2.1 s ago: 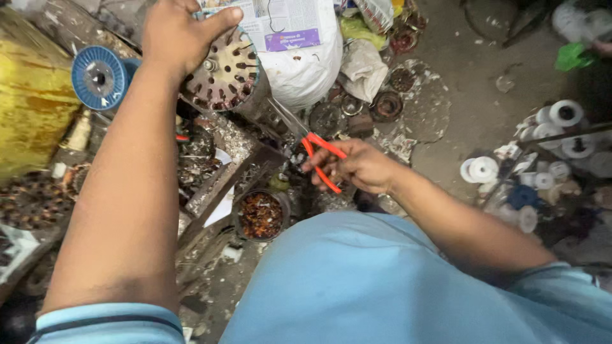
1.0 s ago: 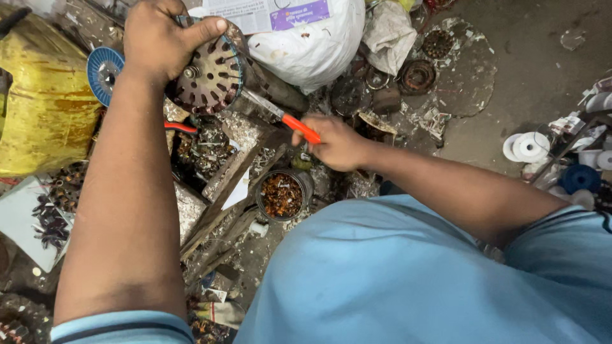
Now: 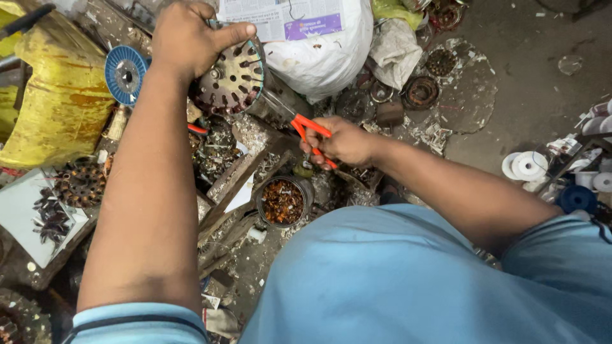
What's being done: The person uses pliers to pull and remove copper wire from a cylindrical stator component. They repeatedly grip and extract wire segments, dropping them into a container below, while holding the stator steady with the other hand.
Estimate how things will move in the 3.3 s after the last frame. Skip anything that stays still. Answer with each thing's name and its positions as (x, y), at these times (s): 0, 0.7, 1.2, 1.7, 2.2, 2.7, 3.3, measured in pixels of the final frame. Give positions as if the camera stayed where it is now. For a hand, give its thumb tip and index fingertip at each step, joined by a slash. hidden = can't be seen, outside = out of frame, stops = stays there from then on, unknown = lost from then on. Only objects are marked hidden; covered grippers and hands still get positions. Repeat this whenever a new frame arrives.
orange-handled needle-nose pliers: (295, 119) (295, 114) (302, 112) (299, 103) (296, 106) (298, 108) (289, 112)
round slotted metal stator with shaft: (224, 74) (215, 63) (219, 61) (216, 64) (220, 63) (227, 66) (229, 64)
left hand: (244, 36)/(203, 42) (214, 5)/(201, 33) (218, 4)/(199, 37) (214, 3)/(206, 30) (218, 4)/(208, 34) (225, 11)/(204, 41) (233, 9)/(203, 42)
right hand: (321, 156)/(310, 144) (323, 157)/(299, 143) (338, 151)/(310, 138) (338, 128)/(321, 125) (331, 135)/(318, 132) (326, 138)/(304, 132) (322, 151)/(299, 138)

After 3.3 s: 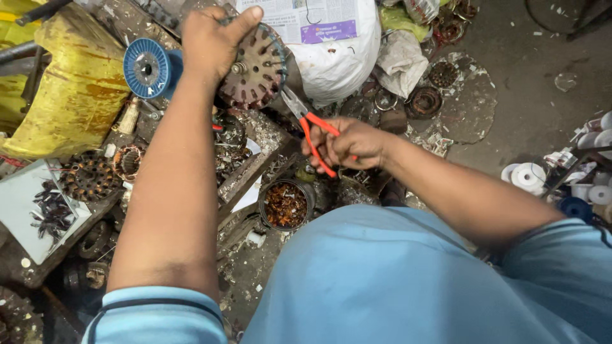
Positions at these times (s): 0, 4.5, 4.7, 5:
orange-handled needle-nose pliers: (305, 117) (312, 95) (318, 92) (310, 103)
round slotted metal stator with shaft: (249, 67) (249, 57) stops
left hand: (258, 14)/(224, 44) (271, 6)/outside (270, 7)/outside (274, 10)/outside
right hand: (336, 156)/(314, 142) (336, 117)/(325, 115) (342, 116)/(335, 120) (333, 134)/(321, 128)

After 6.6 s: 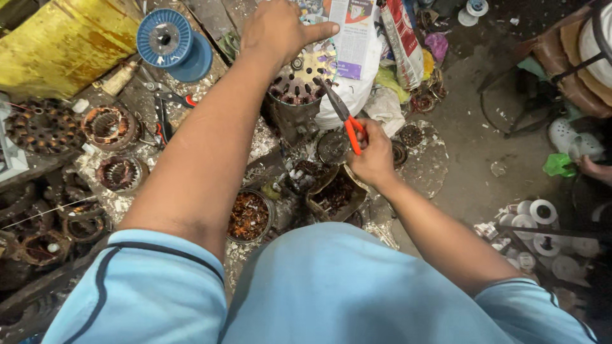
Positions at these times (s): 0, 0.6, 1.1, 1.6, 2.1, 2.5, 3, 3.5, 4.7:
orange-handled needle-nose pliers: (348, 120) (349, 125) (347, 152) (331, 135) (333, 137) (332, 139) (343, 187) (400, 210) (354, 157)
round slotted metal stator with shaft: (300, 71) (299, 73) (296, 74) (297, 75) (298, 77) (302, 78) (296, 74) hidden (305, 85)
left hand: (335, 32)/(298, 19) (334, 36)/(293, 37) (330, 39)/(290, 41) (332, 39)/(290, 42) (334, 38)/(291, 37) stops
right hand: (353, 151)/(358, 125) (352, 158)/(355, 127) (370, 191)/(344, 162) (333, 177)/(337, 164) (345, 172)/(330, 150) (337, 174)/(332, 161) (347, 201)/(344, 191) (400, 231)/(398, 224) (356, 180)/(360, 174)

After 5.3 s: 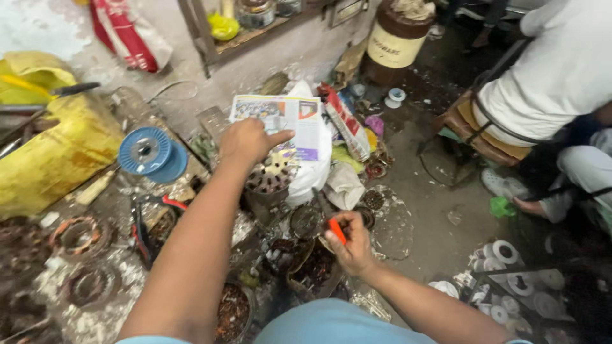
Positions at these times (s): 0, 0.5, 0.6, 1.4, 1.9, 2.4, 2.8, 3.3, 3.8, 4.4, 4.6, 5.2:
orange-handled needle-nose pliers: (331, 222) (319, 199) (315, 197) (309, 226) (310, 221) (314, 217) (313, 216) (308, 212) (299, 218) (302, 235) stops
round slotted metal stator with shaft: (268, 169) (272, 168) (272, 166) (271, 168) (267, 166) (265, 164) (266, 165) (268, 163) (255, 176) (260, 167) stops
left hand: (291, 139)/(257, 144) (296, 135)/(264, 138) (296, 136)/(264, 138) (293, 136)/(261, 141) (286, 133)/(259, 143) (285, 133)/(258, 146) (286, 134)/(260, 142) (286, 133)/(261, 143) (284, 137)/(254, 140) (280, 135)/(250, 133) (279, 133)/(255, 137) (282, 132)/(258, 139)
right hand: (324, 230)/(332, 218) (316, 208)/(323, 216) (315, 208)/(322, 215) (329, 260)/(307, 248) (344, 250)/(317, 244) (352, 249)/(322, 243) (349, 242)/(322, 238) (322, 247)/(307, 236) (320, 248)/(309, 241) (312, 261)/(302, 255) (316, 263)/(310, 255) (320, 264)/(315, 260)

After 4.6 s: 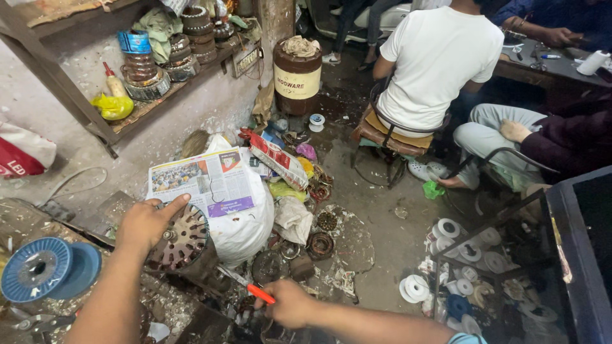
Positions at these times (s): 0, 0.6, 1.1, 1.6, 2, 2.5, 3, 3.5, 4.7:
orange-handled needle-nose pliers: (250, 287) (247, 289) (243, 283) (243, 278) (238, 277) (231, 282) (228, 285) (225, 287) (234, 278)
round slotted metal stator with shaft: (178, 238) (181, 236) (179, 234) (187, 231) (187, 232) (179, 236) (179, 228) (176, 236) (193, 228)
left hand: (186, 200)/(165, 210) (188, 197)/(169, 211) (188, 191)/(167, 206) (192, 197)/(170, 212) (193, 196)/(172, 213) (188, 199)/(172, 212) (182, 196)/(167, 210) (180, 201)/(154, 205) (197, 194)/(173, 202)
right hand: (268, 314)/(261, 309) (273, 314)/(266, 312) (264, 313)/(264, 308) (252, 315)/(261, 308) (259, 307)/(256, 303) (255, 311)/(250, 303) unknown

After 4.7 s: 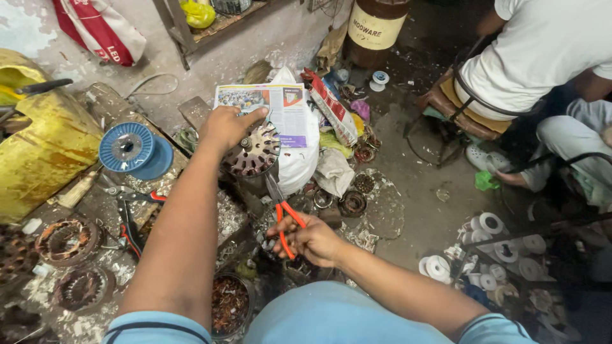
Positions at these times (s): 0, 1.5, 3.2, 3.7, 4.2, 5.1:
orange-handled needle-nose pliers: (281, 204) (297, 199) (282, 209) (286, 212) (285, 200) (287, 201)
left hand: (264, 115)/(237, 119) (262, 114)/(238, 129) (248, 116)/(226, 125) (255, 121)/(230, 132) (268, 115)/(240, 130) (280, 108)/(250, 114)
right hand: (295, 243)/(282, 230) (316, 240)/(297, 220) (297, 240)/(282, 225) (322, 244)/(286, 228) (299, 238)/(288, 224) (298, 230)/(293, 205)

